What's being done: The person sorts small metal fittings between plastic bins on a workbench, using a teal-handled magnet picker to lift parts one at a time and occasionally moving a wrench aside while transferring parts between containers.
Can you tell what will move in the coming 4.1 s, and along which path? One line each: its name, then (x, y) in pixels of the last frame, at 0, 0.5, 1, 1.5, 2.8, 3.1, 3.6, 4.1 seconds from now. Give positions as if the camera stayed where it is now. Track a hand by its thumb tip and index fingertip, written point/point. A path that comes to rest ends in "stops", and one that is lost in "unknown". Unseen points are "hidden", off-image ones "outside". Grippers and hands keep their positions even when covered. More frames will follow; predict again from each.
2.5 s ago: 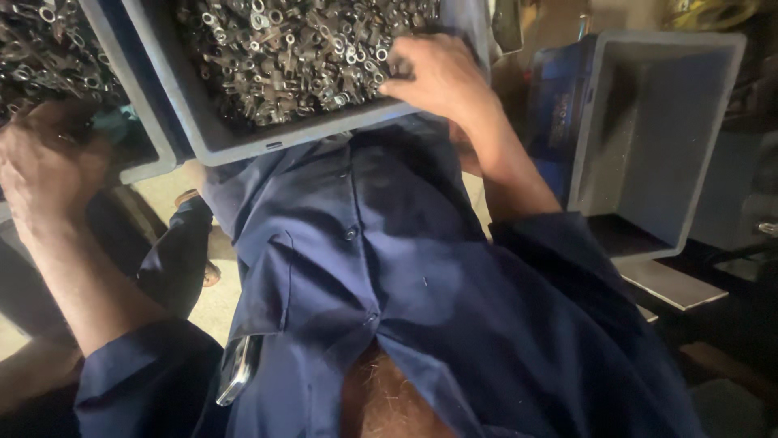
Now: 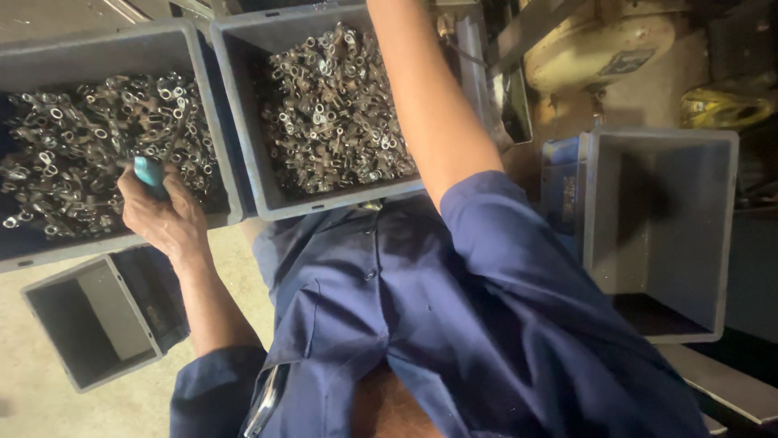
teal-handled metal tool: (148, 174) (115, 174) (119, 141) (114, 145) (114, 145) (114, 145) (117, 148) (117, 153)
small metal ring fitting: hidden hidden hidden hidden (335, 137) (465, 112) (493, 101) (497, 98)
left hand: (162, 169)/(147, 167) (131, 165)/(119, 165) (131, 164)/(100, 140) (175, 188)/(161, 186) (317, 164)/(310, 146) (152, 153)/(129, 137) (154, 175)/(133, 151) (146, 175)/(124, 166)

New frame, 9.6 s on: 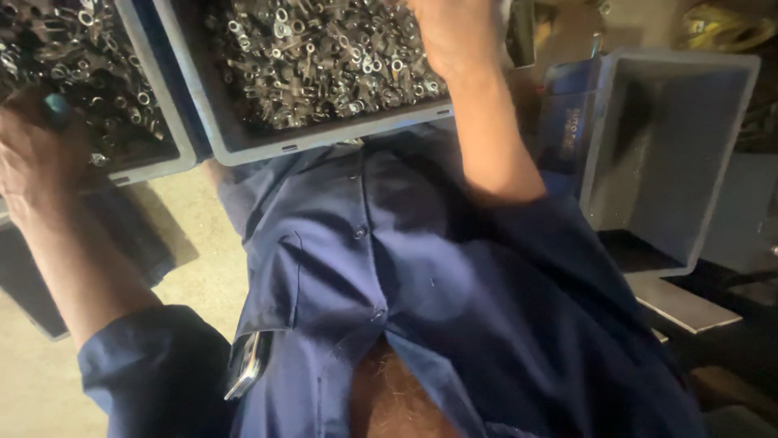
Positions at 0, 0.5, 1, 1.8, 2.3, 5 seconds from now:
teal-handled metal tool: (55, 107) (72, 112) (81, 115) outside (227, 84) (55, 71)
small metal ring fitting: hidden hidden outside (320, 64) hidden hidden
small metal ring fitting: hidden hidden hidden hidden (282, 62) outside
left hand: (72, 124)/(56, 101) (88, 129)/(74, 115) (82, 135)/(70, 122) (81, 101)/(72, 90) (274, 70)/(269, 63) (91, 102)/(70, 69)

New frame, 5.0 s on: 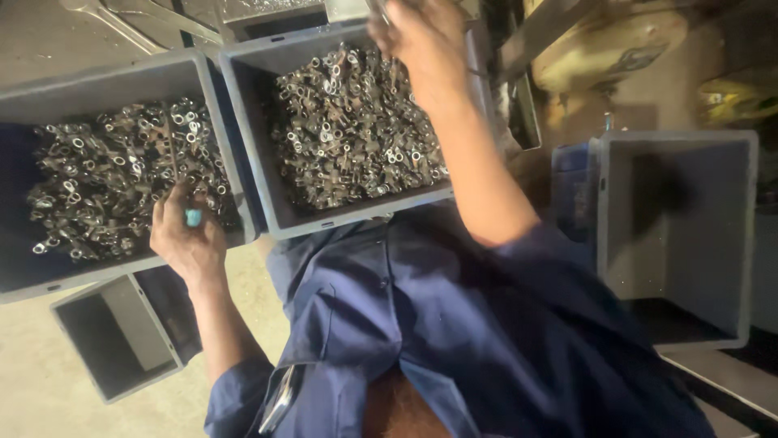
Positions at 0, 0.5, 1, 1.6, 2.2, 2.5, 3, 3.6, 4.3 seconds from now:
teal-handled metal tool: (180, 176) (187, 179) (182, 174) (145, 180) (119, 175) (89, 175) (110, 177) (101, 181) (296, 127)
left hand: (198, 195)/(189, 175) (204, 196)/(191, 180) (194, 193)/(184, 179) (155, 189)/(151, 181) (147, 190)/(145, 205) (119, 194)/(126, 207) (137, 186)/(119, 188) (109, 186)/(112, 188) (308, 150)/(303, 143)

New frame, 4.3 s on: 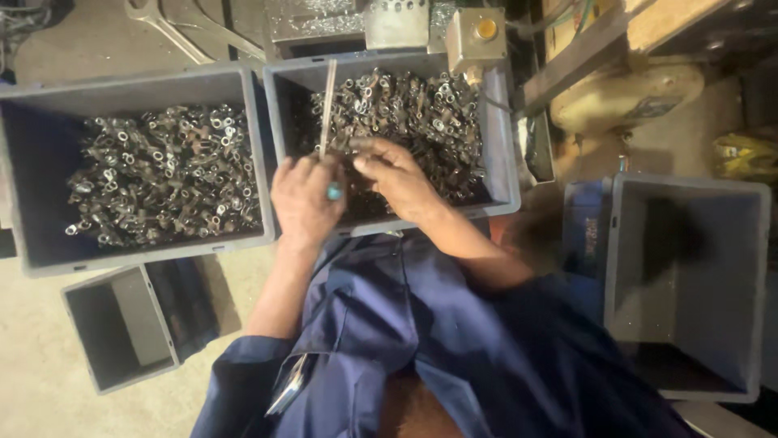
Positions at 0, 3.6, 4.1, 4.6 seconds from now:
teal-handled metal tool: (325, 144) (201, 184) (193, 184) (180, 191)
left hand: (333, 165)/(330, 159) (211, 209)/(206, 194) (196, 202)/(199, 192) (176, 196)/(181, 191)

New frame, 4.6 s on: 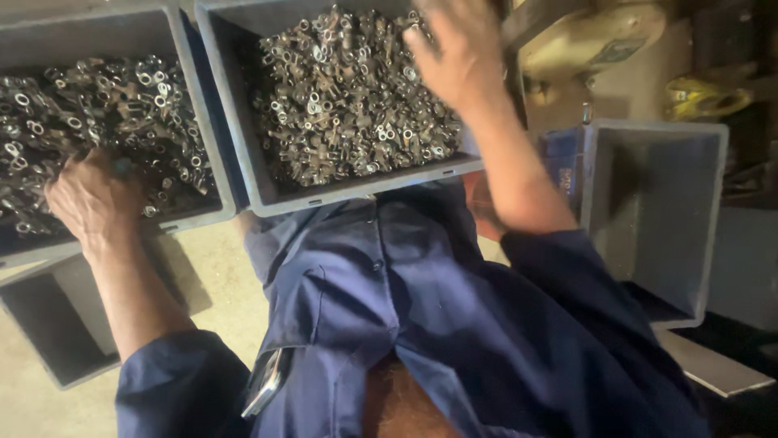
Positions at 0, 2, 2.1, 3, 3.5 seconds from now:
teal-handled metal tool: (112, 161) (81, 168) (81, 169) (75, 159) (202, 104)
small metal ring fitting: hidden hidden (391, 54) (387, 134) (283, 134)
left hand: (108, 168)/(114, 161) (98, 172)/(91, 182) (107, 174)/(94, 188) (122, 170)/(98, 170) (240, 131)/(234, 131)

